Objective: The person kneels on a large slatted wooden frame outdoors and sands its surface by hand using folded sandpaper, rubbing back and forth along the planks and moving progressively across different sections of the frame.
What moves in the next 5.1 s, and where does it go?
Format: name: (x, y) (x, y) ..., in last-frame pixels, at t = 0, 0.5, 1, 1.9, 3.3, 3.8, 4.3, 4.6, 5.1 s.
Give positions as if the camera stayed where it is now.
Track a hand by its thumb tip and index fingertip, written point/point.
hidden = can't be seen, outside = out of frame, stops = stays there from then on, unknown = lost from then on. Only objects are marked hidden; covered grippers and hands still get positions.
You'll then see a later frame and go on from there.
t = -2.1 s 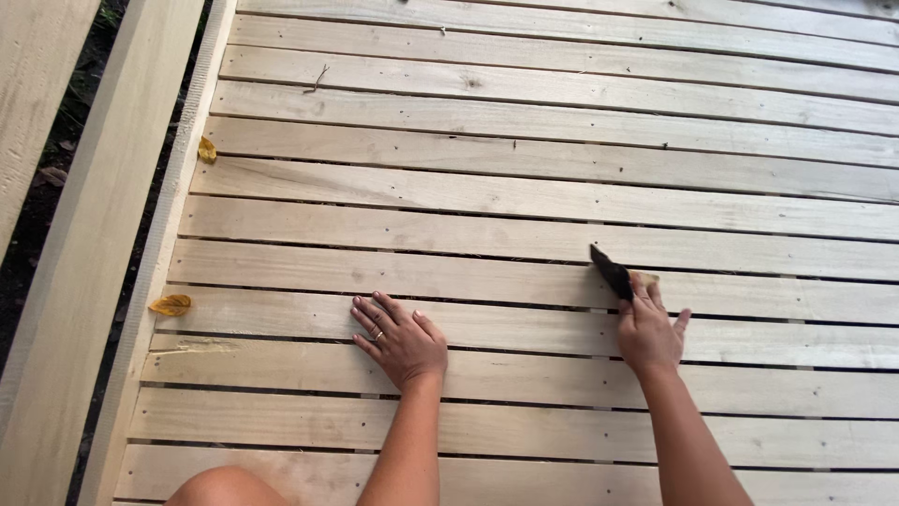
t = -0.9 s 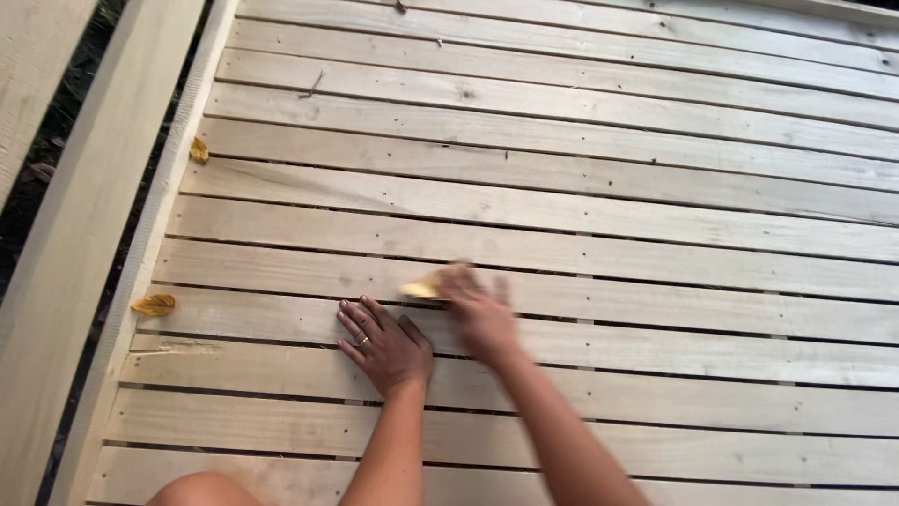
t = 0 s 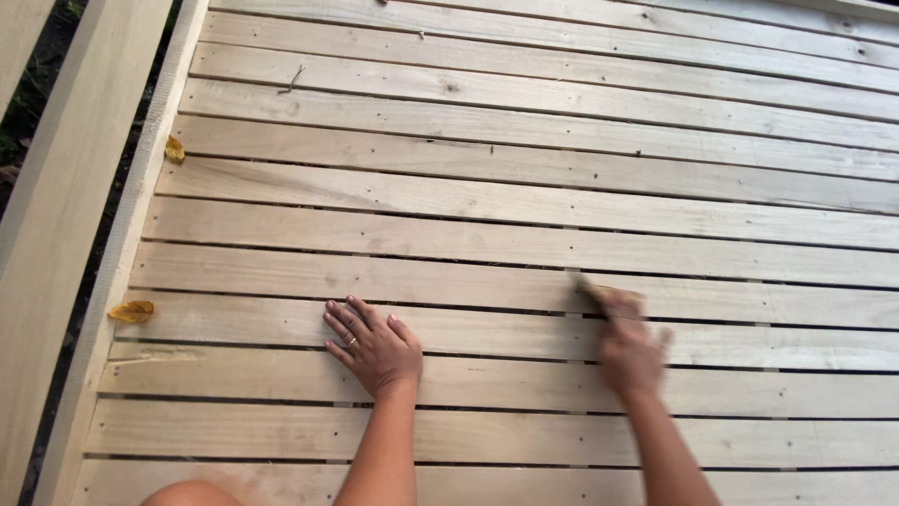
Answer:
tan and black sandpaper: (604, 297) (385, 287) (584, 295) (575, 308) (500, 303) (399, 257) (394, 248) (366, 250) (556, 300)
left hand: (392, 319)/(347, 298) (387, 318)/(342, 301) (388, 324)/(343, 303) (465, 335)/(431, 293) (504, 320)/(513, 279) (410, 274)/(417, 229) (408, 255)/(424, 226) (389, 251)/(380, 220) (559, 322)/(578, 287)
right hand: (613, 330)/(610, 289) (407, 315)/(399, 285) (581, 318)/(592, 287) (587, 335)/(581, 320) (587, 294)/(576, 288) (604, 297)/(589, 290) (597, 303)/(585, 298) (585, 296)/(583, 284) (742, 350)/(731, 330)

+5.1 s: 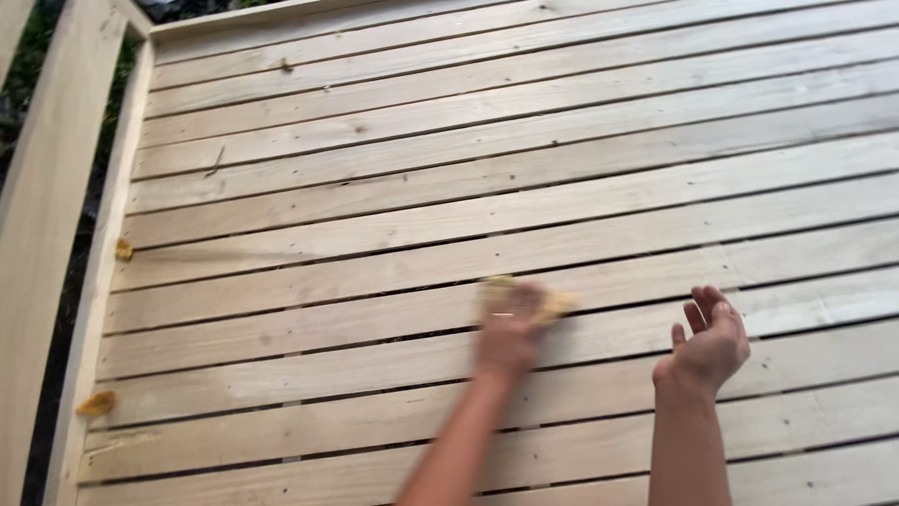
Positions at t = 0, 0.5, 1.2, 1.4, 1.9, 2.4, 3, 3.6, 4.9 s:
tan and black sandpaper: (523, 301) (623, 285) (606, 303) (703, 264) (650, 316) (559, 328) (620, 319) (637, 307) (515, 317)
left hand: (531, 322)/(540, 282) (635, 316)/(643, 275) (614, 337)/(626, 296) (716, 296)/(731, 260) (653, 351)/(677, 316) (563, 362)/(580, 317) (621, 351)/(647, 314) (644, 344)/(655, 307) (533, 343)/(533, 308)
right hand: (723, 313)/(708, 294) (701, 314)/(726, 295) (733, 334)/(728, 313) (785, 357)/(780, 330) (792, 376)/(783, 344) (779, 356)/(771, 328) (775, 355)/(767, 328) (741, 342)/(735, 319) (717, 334)/(708, 311)

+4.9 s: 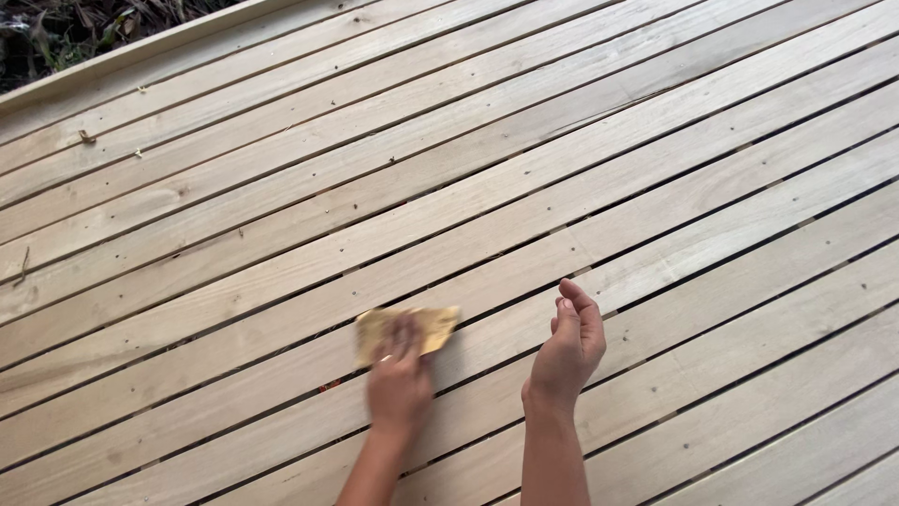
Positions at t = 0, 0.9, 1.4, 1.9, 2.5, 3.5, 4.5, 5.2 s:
tan and black sandpaper: (403, 332) (471, 281) (328, 346) (526, 251) (358, 292) (533, 200) (499, 238) (470, 250)
left hand: (427, 353)/(420, 317) (489, 310)/(483, 273) (352, 361)/(342, 326) (540, 279)/(536, 239) (377, 307)/(365, 277) (551, 221)/(551, 188) (514, 262)/(513, 230) (487, 271)/(482, 236)
right hand: (567, 305)/(559, 283) (545, 296)/(540, 275) (542, 293)/(534, 274) (571, 294)/(561, 274) (544, 286)/(539, 270) (566, 299)/(556, 281) (539, 300)/(560, 276) (525, 313)/(562, 282)

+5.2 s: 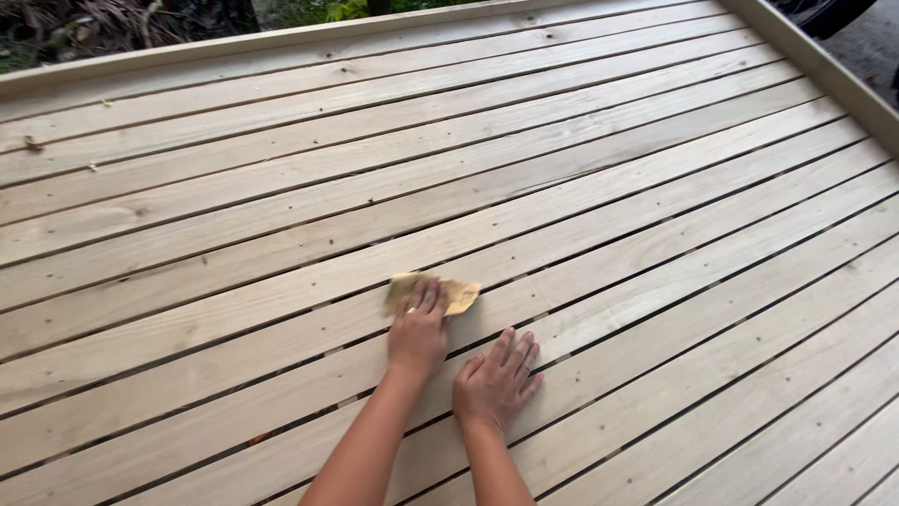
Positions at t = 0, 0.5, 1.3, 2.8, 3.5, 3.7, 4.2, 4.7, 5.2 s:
tan and black sandpaper: (431, 295) (365, 320) (351, 334) (493, 276) (375, 306) (406, 289) (42, 440) (274, 331) (149, 407)
left hand: (447, 316)/(443, 283) (382, 343)/(381, 310) (367, 362)/(367, 317) (503, 299)/(507, 273) (392, 324)/(380, 290) (421, 304)/(415, 276) (92, 422)/(66, 402) (298, 347)/(291, 315) (176, 411)/(156, 379)
right hand: (480, 357)/(515, 329) (484, 356)/(518, 326) (480, 355)/(514, 325) (482, 347)/(513, 324) (484, 347)/(517, 316) (489, 343)/(521, 314) (429, 335)/(455, 307) (348, 350)/(372, 317) (352, 353)/(373, 317)

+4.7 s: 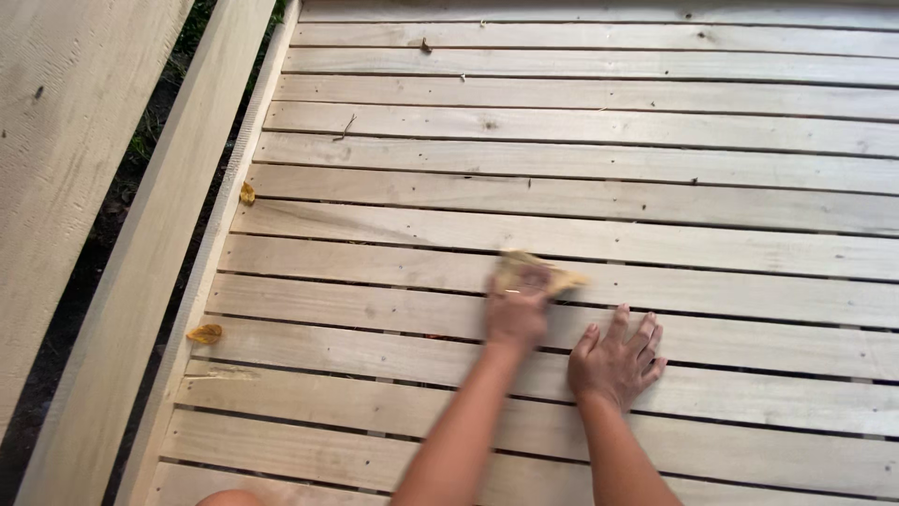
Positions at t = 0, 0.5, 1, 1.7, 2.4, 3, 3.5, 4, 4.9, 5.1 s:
tan and black sandpaper: (531, 277) (417, 292) (410, 268) (406, 283) (433, 282) (351, 283) (527, 277) (489, 295) (516, 322) (516, 322)
left hand: (547, 300)/(550, 269) (434, 304)/(428, 273) (429, 295)/(423, 268) (423, 301)/(416, 270) (453, 293)/(442, 261) (373, 291)/(363, 265) (534, 298)/(543, 270) (496, 318)/(499, 279) (456, 330)/(424, 297) (463, 331)/(432, 297)

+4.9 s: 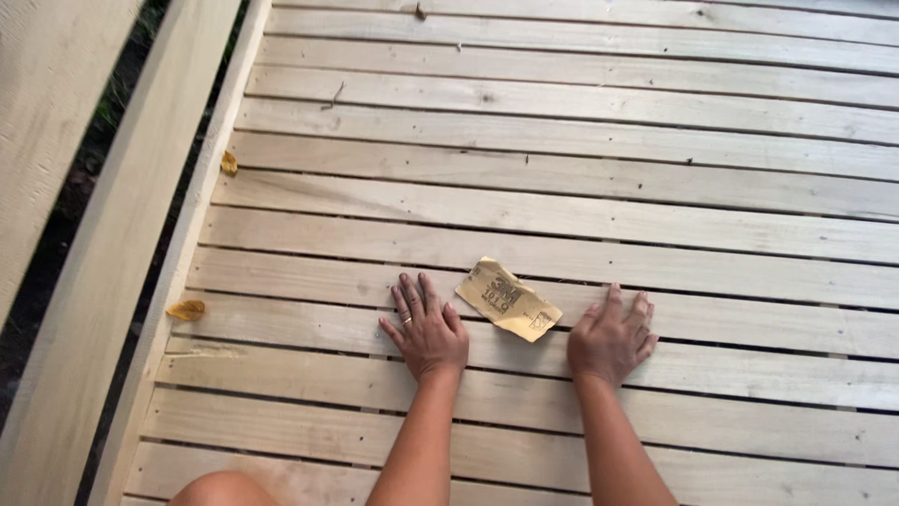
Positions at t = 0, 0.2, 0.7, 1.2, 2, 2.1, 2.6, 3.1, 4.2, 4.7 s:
tan and black sandpaper: (507, 299) (507, 299) (497, 238) (497, 251) (436, 257) (453, 260) (446, 261) (448, 264) (407, 259) (590, 272)
right hand: (597, 309)/(615, 289) (593, 312)/(617, 291) (507, 260)/(536, 242) (503, 259)/(523, 245) (468, 256)/(470, 248) (485, 257)/(485, 252) (482, 260)/(482, 252) (488, 262)/(485, 255) (437, 261)/(444, 252) (600, 279)/(613, 267)

